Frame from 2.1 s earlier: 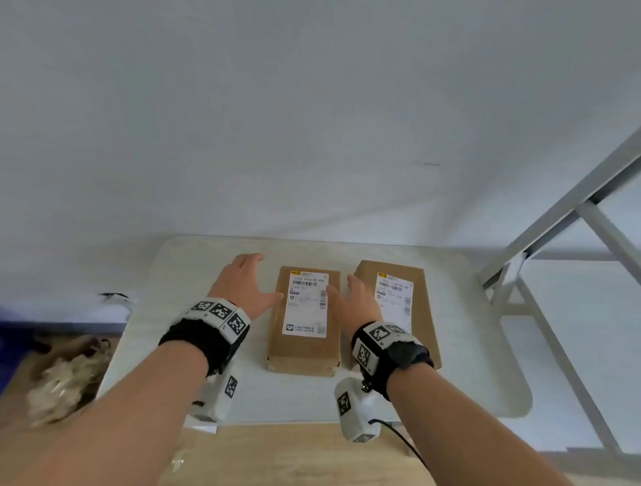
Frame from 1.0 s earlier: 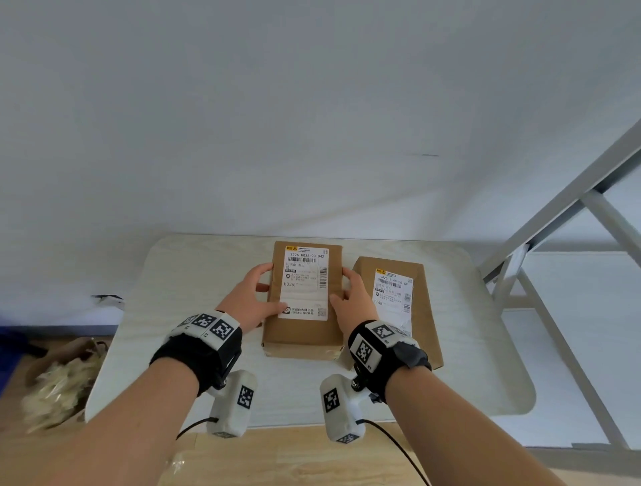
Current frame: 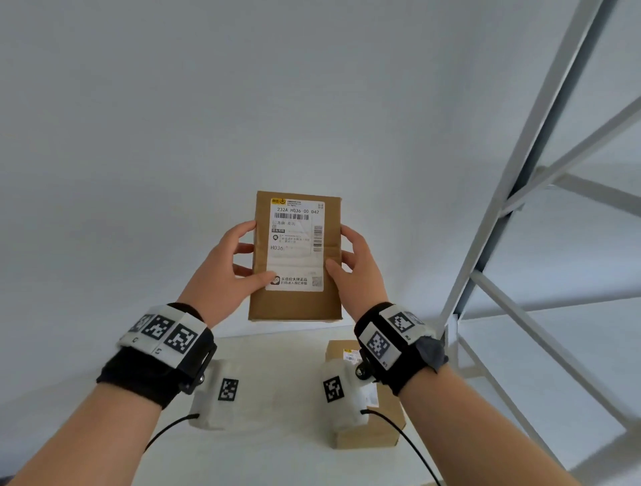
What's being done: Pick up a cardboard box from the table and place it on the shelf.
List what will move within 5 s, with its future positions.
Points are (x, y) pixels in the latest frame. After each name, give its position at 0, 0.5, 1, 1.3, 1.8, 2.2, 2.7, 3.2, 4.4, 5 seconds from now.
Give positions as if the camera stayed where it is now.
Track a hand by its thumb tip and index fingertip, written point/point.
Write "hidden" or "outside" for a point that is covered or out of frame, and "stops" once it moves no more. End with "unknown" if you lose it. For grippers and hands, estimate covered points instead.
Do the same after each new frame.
cardboard box with straight shipping label: (296, 257) (343, 241) (630, 295) outside hidden hidden outside outside outside outside
left hand: (275, 271)/(259, 220) (315, 261)/(299, 194) (563, 324)/(545, 205) outside unknown
right hand: (331, 263)/(333, 228) (384, 250)/(394, 206) outside outside unknown

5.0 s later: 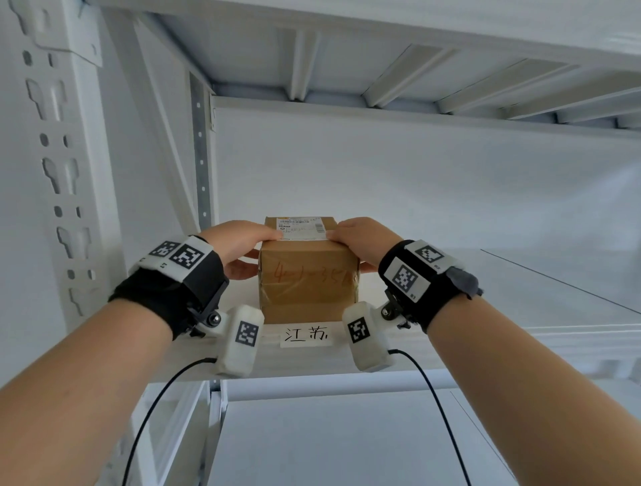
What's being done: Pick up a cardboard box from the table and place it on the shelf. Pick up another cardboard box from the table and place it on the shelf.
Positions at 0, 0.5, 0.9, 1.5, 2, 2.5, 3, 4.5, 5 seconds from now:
left hand: (283, 234)/(283, 239) (285, 224)/(273, 238) (297, 222)/(264, 192) (246, 287)/(237, 214) (143, 344)/(135, 268) outside outside (4, 428)/(25, 396) (13, 461)/(37, 431)
right hand: (327, 232)/(327, 240) (330, 221)/(332, 238) (334, 201)/(349, 181) (334, 279)/(341, 217) (227, 321)/(249, 248) outside outside (64, 427)/(104, 403) (63, 465)/(101, 444)

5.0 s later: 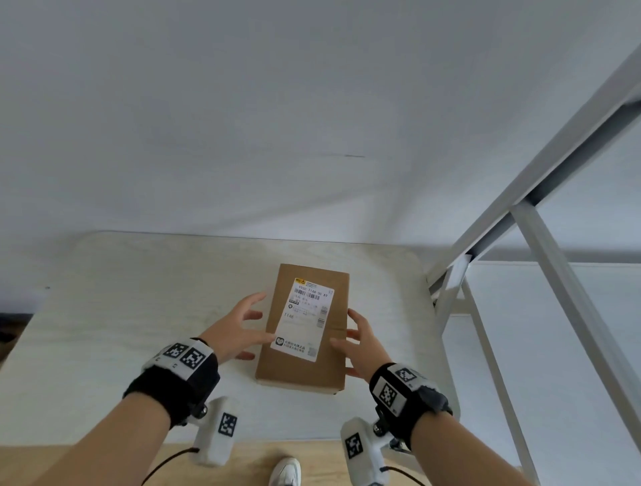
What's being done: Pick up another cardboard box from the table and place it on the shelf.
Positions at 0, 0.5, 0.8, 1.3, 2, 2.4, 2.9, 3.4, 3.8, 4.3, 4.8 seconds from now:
cardboard box with tilted shipping label: (306, 328) (307, 324) (312, 297) (341, 206) hidden hidden hidden hidden hidden hidden outside
left hand: (277, 338)/(269, 293) (275, 338)/(279, 293) (275, 318)/(280, 267) (280, 263)/(265, 153) unknown
right hand: (332, 340)/(348, 310) (337, 344)/(345, 307) (344, 322)/(355, 279) (404, 254)/(436, 171) unknown

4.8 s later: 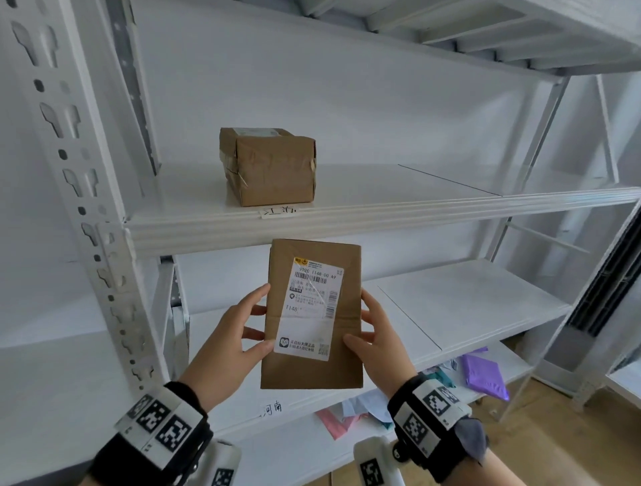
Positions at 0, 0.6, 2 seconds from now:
cardboard box with tilted shipping label: (314, 315) (286, 321) (261, 352)
left hand: (276, 338)/(271, 283) (257, 342)/(253, 299) (242, 361)/(231, 338)
right hand: (347, 335)/(354, 289) (316, 334)/(314, 297) (282, 348)/(283, 328)

